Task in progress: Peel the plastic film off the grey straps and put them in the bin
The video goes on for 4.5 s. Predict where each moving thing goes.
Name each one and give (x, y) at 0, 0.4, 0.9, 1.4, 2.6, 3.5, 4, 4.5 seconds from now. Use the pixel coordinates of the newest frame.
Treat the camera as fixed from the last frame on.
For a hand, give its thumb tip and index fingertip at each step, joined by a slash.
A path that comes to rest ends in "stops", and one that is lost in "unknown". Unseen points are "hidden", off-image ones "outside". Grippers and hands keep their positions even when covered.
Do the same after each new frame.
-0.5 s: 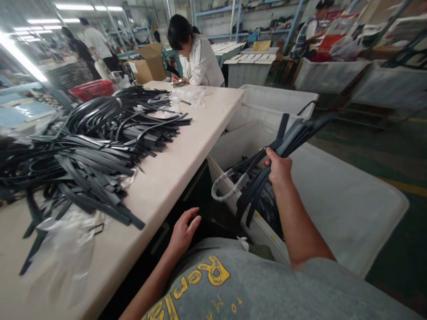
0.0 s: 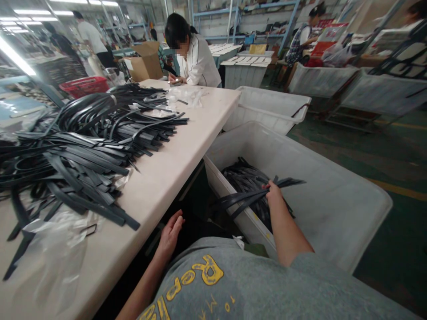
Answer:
bunch of dark grey straps: (262, 192) (247, 188) (220, 181) (193, 198) (135, 212) (180, 195) (189, 209) (185, 207)
grey strap: hidden hidden (198, 188) (178, 214) (121, 238) (161, 223) (171, 234) (171, 227)
clear plastic film sleeve: hidden hidden hidden hidden (110, 253) (129, 239) (131, 226) (141, 225)
left hand: (181, 216)/(182, 211) (188, 221)/(186, 214) (189, 211)/(191, 203) unknown

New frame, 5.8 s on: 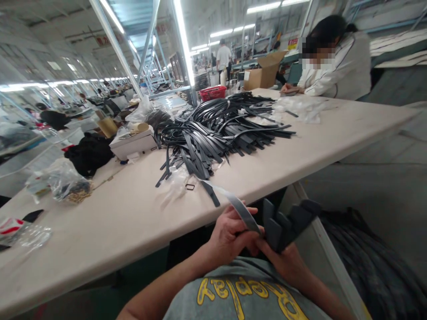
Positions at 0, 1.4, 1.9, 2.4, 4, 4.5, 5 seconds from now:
bunch of dark grey straps: (284, 227) (348, 277) outside (392, 303) (364, 266) (325, 253) hidden
grey strap: (246, 216) (283, 237) (322, 258) (312, 252) (286, 245) (308, 249) (296, 258)
clear plastic film sleeve: (230, 198) (260, 198) (305, 211) (300, 228) (280, 234) (285, 235) (289, 235)
left hand: (261, 233)/(268, 234) (300, 256)/(303, 261) (343, 283)/(342, 286) (322, 252)/(318, 255) (282, 226)/(284, 231) (294, 233)/(301, 242) (293, 217)/(299, 219)
right hand: (253, 236)/(253, 247) (307, 274)/(305, 286) (335, 309)/outside (330, 290)/(323, 299) (310, 255)/(301, 242) (317, 252)/(307, 245) unknown

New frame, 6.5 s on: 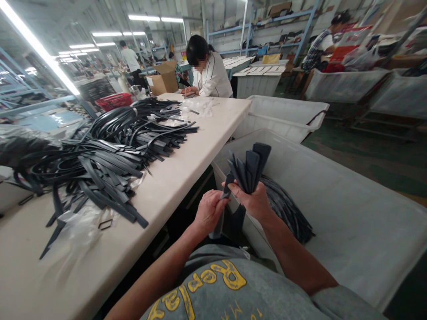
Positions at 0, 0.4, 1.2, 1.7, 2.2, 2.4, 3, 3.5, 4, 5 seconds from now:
bunch of dark grey straps: (250, 172) (272, 163) (234, 185) (213, 197) (176, 211) (173, 211) (175, 205) (152, 214) (123, 232) (182, 212)
grey strap: (223, 200) (233, 198) hidden hidden hidden hidden hidden hidden hidden hidden
grey strap: hidden hidden hidden hidden (162, 227) (158, 229) (160, 223) (138, 236) (111, 251) (168, 230)
clear plastic film sleeve: hidden hidden hidden hidden hidden hidden (70, 252) (113, 247) (138, 259) (125, 224)
left hand: (229, 199)/(232, 203) (218, 217)/(220, 217) (198, 223)/(198, 219) (199, 216)/(199, 209) (165, 229)/(177, 231) (154, 239)/(163, 240) (69, 269)/(77, 269) (132, 272)/(137, 278) (144, 270)/(145, 277) (142, 228)/(148, 229)
right hand: (228, 184)/(230, 192) (253, 169)/(255, 173) unknown

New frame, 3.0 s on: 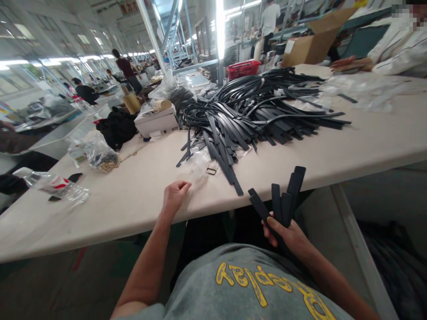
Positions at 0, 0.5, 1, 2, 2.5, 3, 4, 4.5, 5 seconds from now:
bunch of dark grey straps: (286, 203) (261, 194) (232, 190) (297, 217) (285, 210) (314, 230) (339, 216) (366, 247) (361, 250)
grey strap: (259, 205) (241, 202) (220, 197) (271, 221) (267, 213) (269, 224) (289, 190) (317, 208) (335, 211)
clear plastic film sleeve: (193, 176) (220, 194) (233, 218) (235, 185) (238, 185) (236, 190) (277, 167) (312, 178) (338, 179)
left hand: (191, 185)/(192, 189) (228, 224)/(227, 229) (235, 230)/(231, 235) (250, 199)/(247, 202) (258, 202)/(253, 205) (252, 200)/(250, 203) (301, 192)/(301, 191) (332, 215)/(324, 220) (348, 224)/(338, 230)
right hand: (265, 216)/(263, 224) (250, 210)/(241, 214) (230, 205)/(231, 211) (276, 238)/(280, 248) (269, 230)/(271, 234) (290, 245)/(295, 260) (295, 214)/(286, 223) (324, 234)/(312, 243) (334, 246)/(320, 258)

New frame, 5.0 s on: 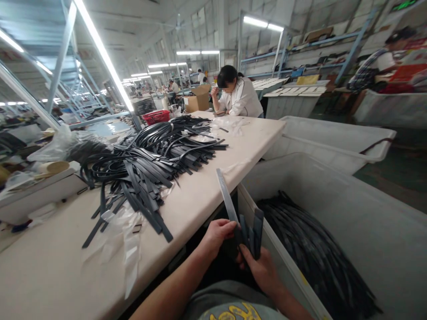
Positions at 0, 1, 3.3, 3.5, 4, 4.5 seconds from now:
bunch of dark grey straps: (253, 235) (257, 221) (229, 261) (265, 212) (277, 192) (275, 199)
grey strap: (232, 213) (237, 198) (222, 206) (215, 225) (234, 224) (242, 244)
clear plastic film sleeve: (224, 189) (237, 173) (224, 178) (219, 260) (244, 252) (231, 285)
left hand: (237, 221)/(239, 227) (242, 209)/(244, 216) (228, 176)/(229, 180) (229, 190)/(229, 192) (228, 237)/(232, 233) (239, 236)/(241, 252)
right hand: (240, 243)/(240, 259) (241, 228)/(238, 239) (229, 301)/(231, 300) (244, 229)/(235, 226) (250, 203)/(243, 201) (247, 212)/(239, 215)

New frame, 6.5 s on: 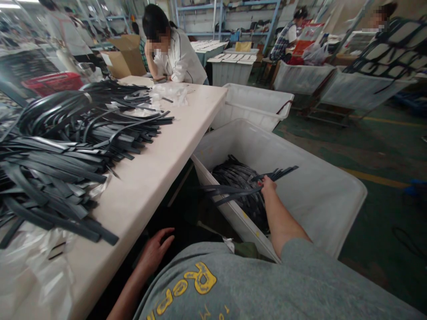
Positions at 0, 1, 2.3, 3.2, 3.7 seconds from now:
bunch of dark grey straps: (257, 184) (264, 176) (195, 185) (124, 221) (113, 226)
clear plastic film sleeve: (57, 289) (57, 289) (57, 289) (57, 289) (38, 282)
left hand: (172, 236)/(174, 230) (173, 235)/(175, 230) (164, 229)/(165, 214) (48, 315)/(40, 314) (39, 312)/(42, 316)
right hand: (265, 171)/(264, 172) (273, 152)/(272, 154) (197, 191)/(189, 206) (115, 261)/(126, 265) (104, 262)/(116, 264)

